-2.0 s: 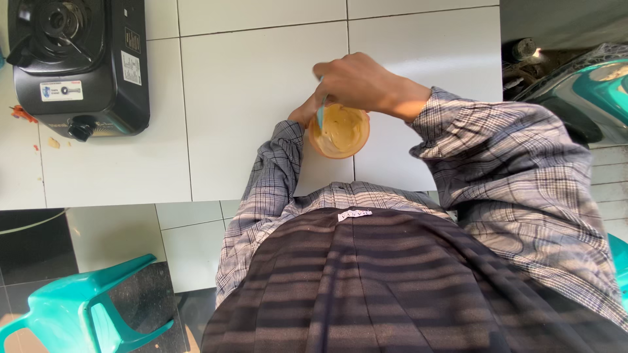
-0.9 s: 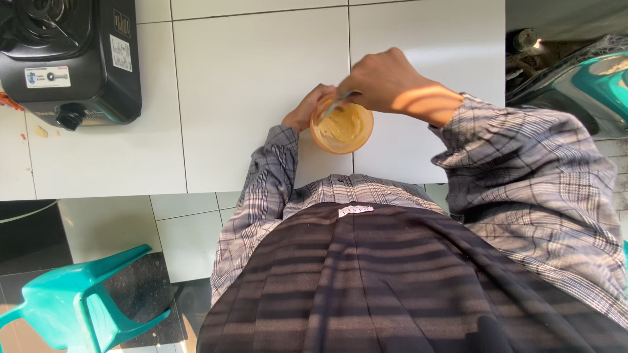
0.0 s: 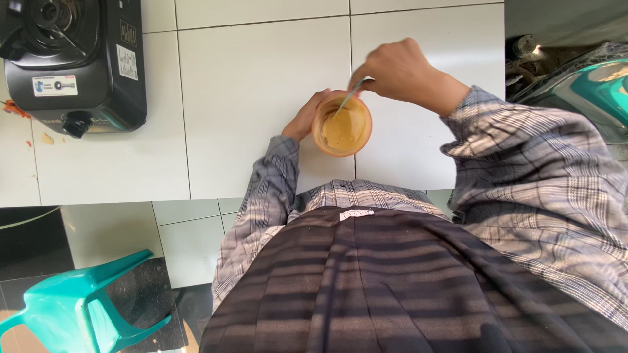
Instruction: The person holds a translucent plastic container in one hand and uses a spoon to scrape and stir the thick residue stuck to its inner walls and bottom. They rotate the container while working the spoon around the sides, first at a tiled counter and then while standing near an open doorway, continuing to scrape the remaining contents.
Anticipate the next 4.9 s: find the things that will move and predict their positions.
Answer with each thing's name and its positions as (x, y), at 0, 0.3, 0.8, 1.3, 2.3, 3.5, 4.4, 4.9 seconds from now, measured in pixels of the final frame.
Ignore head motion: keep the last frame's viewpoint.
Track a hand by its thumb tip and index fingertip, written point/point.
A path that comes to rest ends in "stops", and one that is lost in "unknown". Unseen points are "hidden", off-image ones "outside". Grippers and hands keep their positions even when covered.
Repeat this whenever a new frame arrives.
translucent orange plastic container: (341, 125) (355, 124) (349, 116) (351, 114) (342, 119) (345, 132) (345, 110) (341, 112)
light blue plastic spoon: (346, 100) (350, 109) (365, 96) (353, 88) (332, 108) (336, 113) (357, 90) (348, 93)
left hand: (333, 84)/(357, 91) (315, 83)/(339, 79) (307, 92)/(331, 87) (330, 69)/(362, 77) (322, 75)/(348, 75) (330, 83)/(357, 88) (306, 77)/(340, 72) (306, 77)/(345, 78)
right hand: (363, 89)/(358, 86) (371, 102)/(363, 100) (379, 91)/(374, 86) (364, 82)/(359, 76) (349, 100)/(341, 99) (353, 101)/(348, 97) (371, 85)/(368, 81) (363, 87)/(358, 81)

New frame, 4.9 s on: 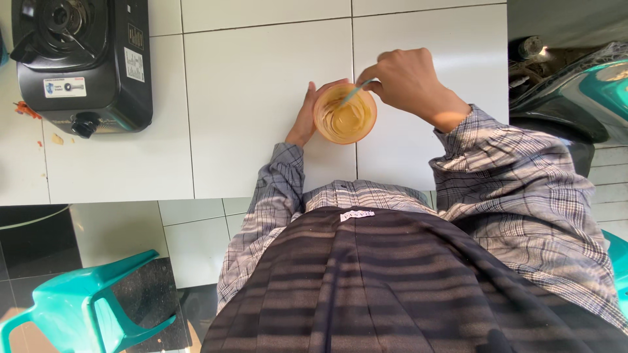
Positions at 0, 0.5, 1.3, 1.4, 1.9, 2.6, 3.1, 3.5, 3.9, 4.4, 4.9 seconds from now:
light blue plastic spoon: (351, 95) (345, 102) (366, 96) (369, 105) (364, 119) (348, 116) (353, 120) (372, 107) (364, 133) (370, 125) (354, 145)
left hand: (310, 78)/(348, 80) (320, 80)/(355, 87) (303, 93)/(327, 85) (294, 94)/(315, 85) (347, 136)/(330, 87) (354, 132)/(316, 95) (350, 130)/(313, 96) (351, 130)/(323, 100) (355, 137)/(318, 99) stops
right hand: (366, 88)/(361, 83) (359, 97)/(351, 94) (377, 93)/(372, 87) (382, 102)/(378, 99) (376, 118)/(371, 113) (368, 123)/(363, 116) (370, 122)/(365, 113) (388, 107)/(384, 101) (377, 135)/(376, 131) (364, 130)/(362, 121) (354, 156)/(350, 150)

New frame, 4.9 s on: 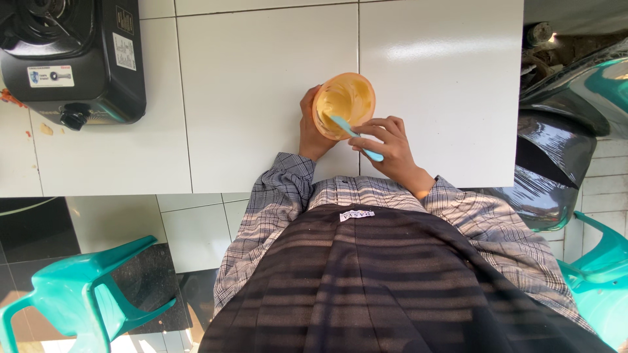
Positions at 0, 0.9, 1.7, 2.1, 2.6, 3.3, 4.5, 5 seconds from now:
light blue plastic spoon: (355, 137) (372, 129) (379, 101) (362, 82) (382, 118) (361, 128) (382, 82) (385, 116)
left hand: (356, 129)/(318, 88) (359, 130)/(336, 84) (357, 127)/(329, 84) (357, 133)/(333, 87) (356, 127)/(320, 90) (353, 127)/(315, 89) (357, 136)/(336, 89) (355, 132)/(330, 95)
right hand: (355, 148)/(352, 142) (365, 140)/(355, 127) (379, 96)/(382, 95) (360, 83)/(363, 78) (391, 108)/(393, 112) (355, 134)/(353, 128) (378, 86)/(380, 80) (386, 113)/(387, 112)

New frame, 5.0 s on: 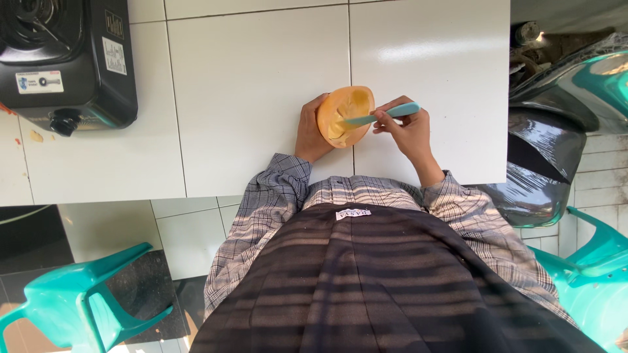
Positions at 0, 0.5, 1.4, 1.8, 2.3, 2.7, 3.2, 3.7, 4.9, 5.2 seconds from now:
translucent orange plastic container: (345, 117) (349, 113) (349, 116) (346, 113) (342, 109) (337, 105) (337, 106) (340, 107) (345, 113) (347, 113)
light blue plastic spoon: (378, 116) (383, 96) (402, 90) (383, 116) (358, 123) (349, 111) (351, 102) (350, 104) (339, 75) (363, 89)
left hand: (349, 133)/(323, 96) (352, 137)/(331, 91) (351, 141)/(334, 94) (352, 136)/(324, 95) (354, 134)/(323, 97) (343, 134)/(321, 88) (351, 139)/(313, 90) (353, 138)/(321, 85) (343, 146)/(333, 90) (348, 147)/(336, 91)
right hand: (378, 113)/(380, 112) (385, 90)/(390, 90) (405, 86)/(409, 86) (385, 109)/(388, 110) (352, 128)/(352, 121) (339, 114)/(345, 110) (340, 107)/(342, 102) (342, 111)/(343, 101) (333, 78)/(341, 64) (355, 88)/(366, 76)

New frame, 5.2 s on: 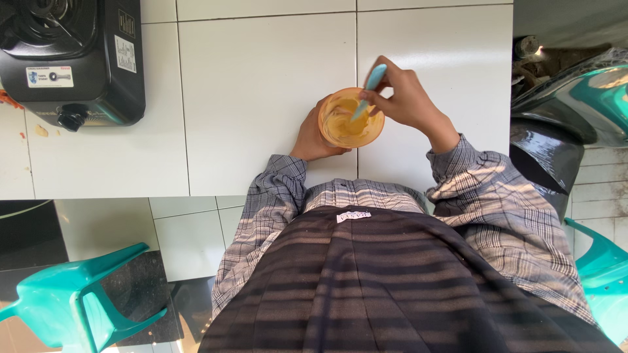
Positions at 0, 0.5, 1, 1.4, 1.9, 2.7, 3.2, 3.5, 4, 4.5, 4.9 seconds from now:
translucent orange plastic container: (350, 119) (352, 116) (341, 108) (344, 109) (344, 110) (347, 114) (340, 111) (337, 111) (339, 115) (337, 115) (339, 109)
light blue plastic spoon: (367, 95) (375, 84) (352, 108) (349, 112) (345, 109) (340, 95) (367, 79) (369, 124) (363, 90) (352, 136) (354, 112)
left hand: (350, 152)/(340, 96) (353, 148)/(336, 97) (351, 140)/(323, 93) (353, 140)/(325, 93) (353, 141)/(326, 95) (354, 143)/(330, 92) (348, 129)/(318, 94) (347, 134)/(317, 95) (349, 137)/(325, 92) (347, 139)/(321, 98) (346, 140)/(317, 91)
right hand: (359, 94)/(371, 82) (370, 75)/(385, 62) (348, 112)/(347, 104) (345, 121)/(344, 108) (339, 115)/(345, 111) (336, 101)/(337, 92) (370, 71)/(380, 66) (378, 128)/(384, 124) (387, 88)/(366, 87) (369, 143)/(360, 138) (369, 123)/(363, 113)

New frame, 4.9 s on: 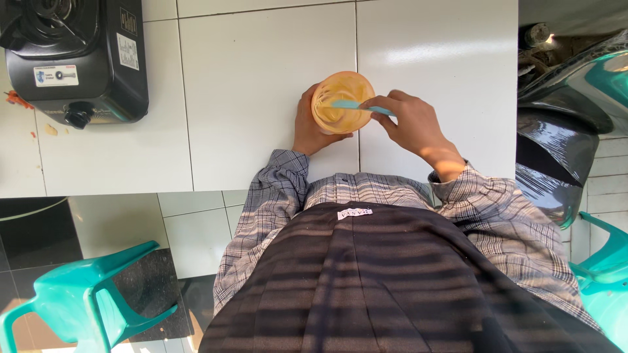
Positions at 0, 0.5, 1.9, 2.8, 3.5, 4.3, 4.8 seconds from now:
translucent orange plastic container: (342, 103) (345, 107) (350, 106) (351, 113) (350, 117) (348, 119) (348, 122)
light blue plastic spoon: (357, 106) (367, 104) (376, 99) (379, 100) (373, 124) (352, 123) (349, 103)
left hand: (350, 134)/(320, 85) (350, 136)/(328, 84) (356, 138)/(328, 83) (354, 132)/(329, 91) (359, 134)/(331, 98) (344, 154)/(339, 97) (339, 155)/(342, 100)
right hand: (373, 116)/(366, 106) (375, 109)/(366, 103) (383, 103)/(375, 96) (388, 108)/(377, 99) (390, 126)/(379, 121) (369, 130)/(362, 122) (357, 100)/(352, 91)

